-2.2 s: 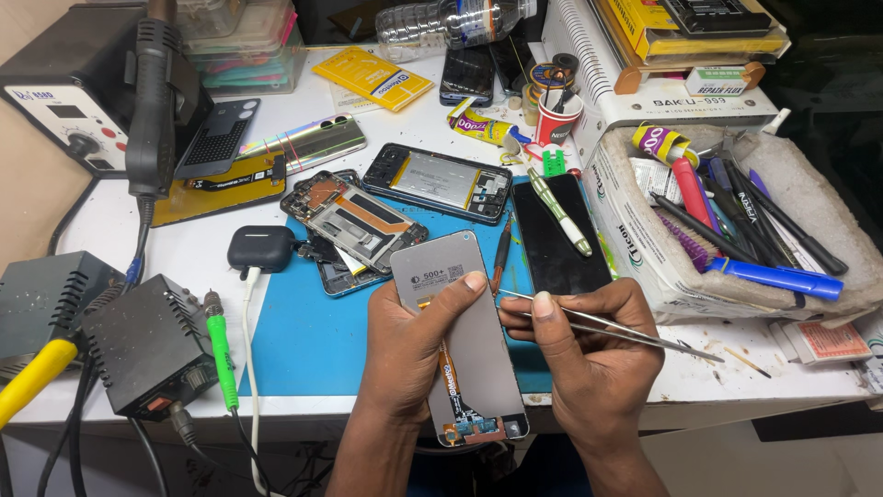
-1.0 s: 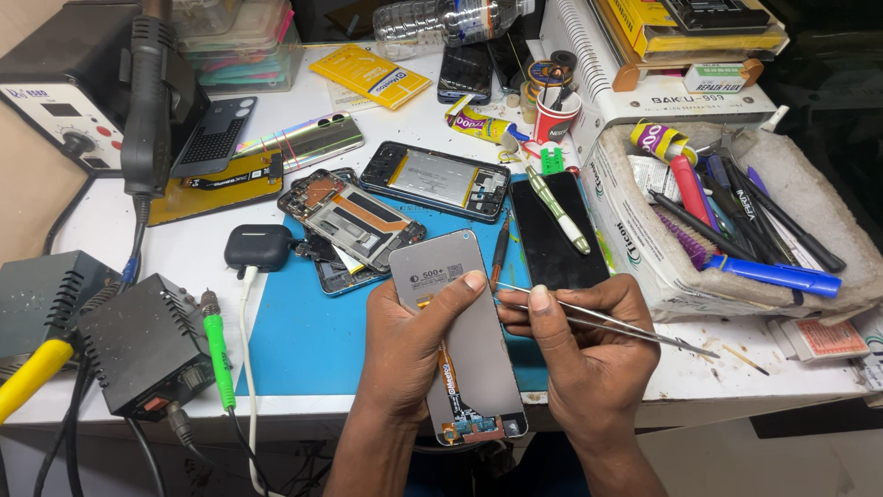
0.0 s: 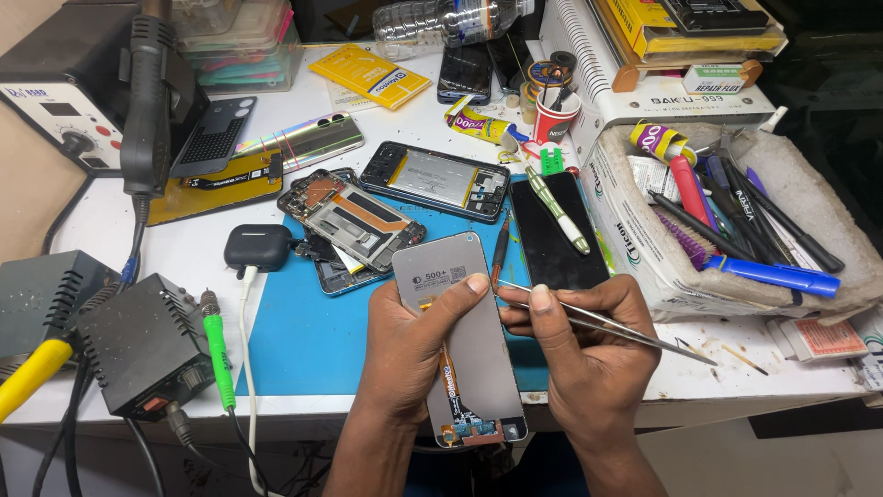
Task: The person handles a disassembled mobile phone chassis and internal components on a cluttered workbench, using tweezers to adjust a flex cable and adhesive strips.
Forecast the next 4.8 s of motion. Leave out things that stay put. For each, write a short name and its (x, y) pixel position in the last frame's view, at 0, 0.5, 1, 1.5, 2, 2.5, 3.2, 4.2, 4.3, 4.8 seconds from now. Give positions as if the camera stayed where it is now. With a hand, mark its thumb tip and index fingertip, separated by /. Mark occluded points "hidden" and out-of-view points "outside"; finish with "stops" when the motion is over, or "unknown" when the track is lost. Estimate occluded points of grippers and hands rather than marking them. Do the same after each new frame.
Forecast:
long metal tweezers: (604, 323) (603, 326) (600, 322) (601, 322) (601, 321) (603, 329) (603, 324) (600, 334) (602, 329) (571, 340)
right hand: (545, 296)/(565, 300) (542, 298)/(560, 302) (541, 295)/(561, 293) (542, 296)/(562, 295) (537, 296)/(561, 293) (546, 299)/(563, 300) (543, 295)/(564, 296) (545, 294)/(572, 297) (548, 296)/(573, 290) (537, 313)/(538, 270)

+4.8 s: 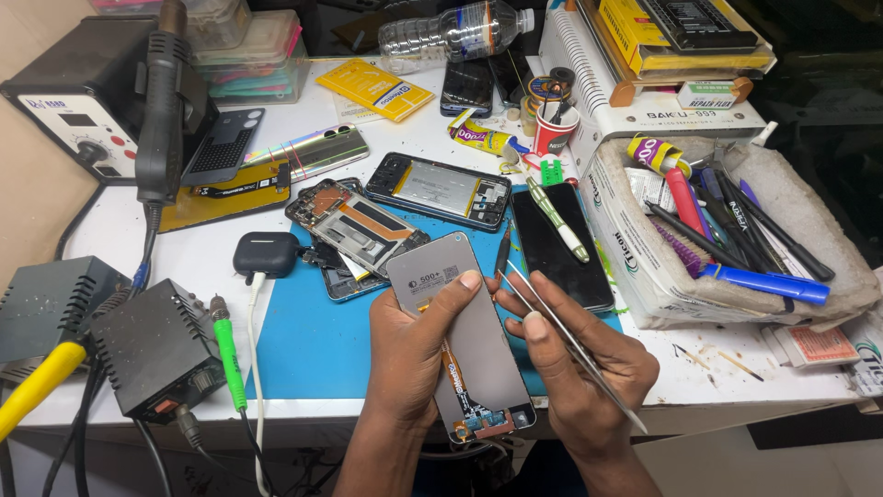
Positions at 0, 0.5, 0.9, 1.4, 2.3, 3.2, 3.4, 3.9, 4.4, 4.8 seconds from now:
grey phone display panel with orange flex cable: (459, 338) (459, 339) (465, 355) (487, 380) (438, 293) (448, 282) (448, 284) (447, 292) (447, 293) (456, 303)
long metal tweezers: (571, 345) (565, 352) (689, 336) (613, 302) (661, 289) (651, 325) (649, 322) (647, 323) (640, 321) (640, 317)
left hand: (470, 281)/(476, 276) (468, 281)/(474, 277) (486, 299)/(489, 289) (531, 371)/(515, 331) (498, 325)/(469, 217) (512, 307)/(487, 210) (511, 308)/(488, 210) (510, 317)/(490, 222) (513, 314)/(490, 223) (517, 334)/(508, 236)
right hand: (538, 319)/(539, 277) (528, 326)/(523, 288) (695, 318)/(651, 376) (545, 312)/(546, 316) (609, 282)/(621, 264) (594, 297)/(628, 300) (591, 298)/(628, 294) stops

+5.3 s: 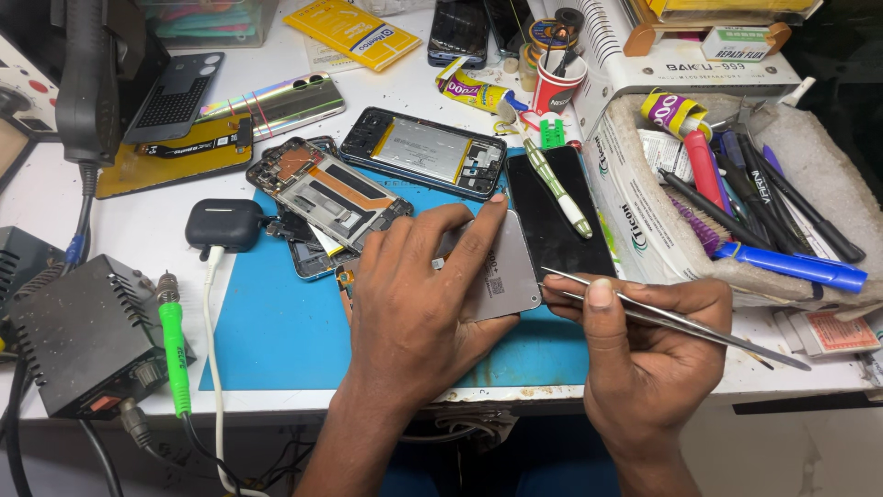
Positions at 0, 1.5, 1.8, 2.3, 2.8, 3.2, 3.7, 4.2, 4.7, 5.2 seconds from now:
grey phone display panel with orange flex cable: (440, 282) (488, 263) (497, 242) (425, 273) (416, 250) (413, 253) (414, 253) (424, 261) (415, 255) (415, 255)
long metal tweezers: (668, 319) (652, 268) (684, 301) (671, 302) (648, 339) (652, 346) (655, 347) (657, 342) (655, 348) (647, 335)
left hand: (514, 314)/(499, 199) (544, 327)/(438, 216) (380, 264)/(418, 239) (452, 264)/(380, 201) (453, 256)/(370, 187) (450, 260)/(372, 189) (452, 259)/(371, 190) (460, 270)/(376, 185) (450, 262)/(362, 183) (450, 262)/(357, 184)
right hand: (599, 287)/(642, 287) (571, 261)/(573, 267) (599, 277)/(593, 288) (631, 297)/(628, 275) (569, 307)/(621, 301) (572, 311)/(623, 314) (574, 312)/(623, 314) (577, 308)/(627, 307) (569, 318)/(623, 308) (568, 311)/(614, 303)

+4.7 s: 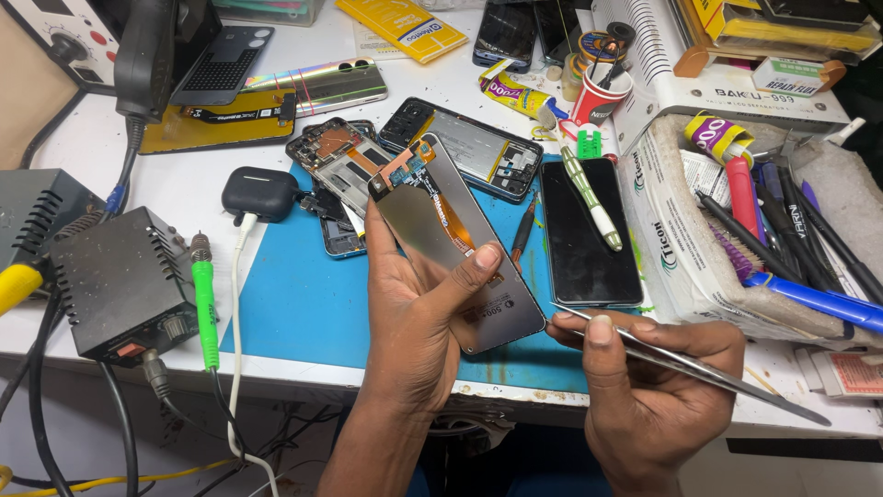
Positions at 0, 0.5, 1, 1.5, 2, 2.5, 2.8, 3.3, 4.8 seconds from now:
long metal tweezers: (683, 363) (677, 350) (680, 357) (680, 358) (677, 351) (678, 346) (675, 343) (678, 353) (674, 344)

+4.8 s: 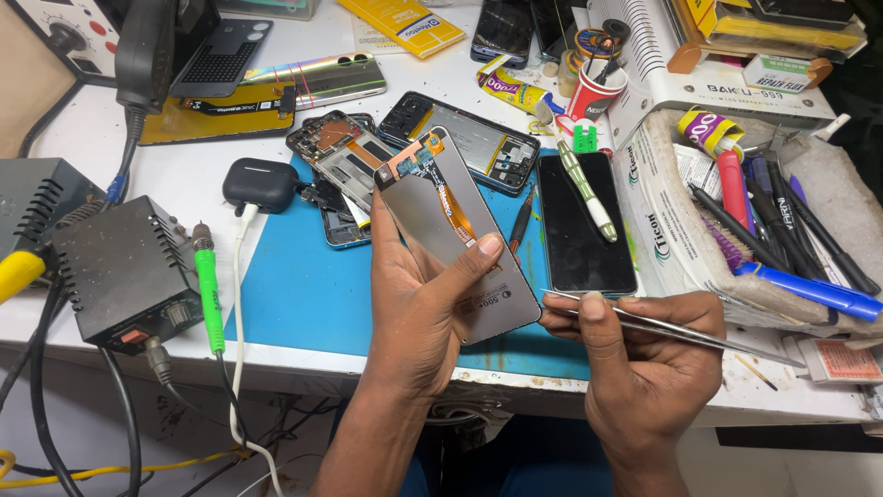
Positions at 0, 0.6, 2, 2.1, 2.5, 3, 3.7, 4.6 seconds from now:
left hand: (493, 245)/(409, 156) (492, 244)/(406, 156) (495, 245)/(406, 162) (496, 246)/(405, 160) (500, 250)/(420, 164) (501, 254)/(423, 165) (513, 257)/(438, 163) (513, 257)/(432, 164)

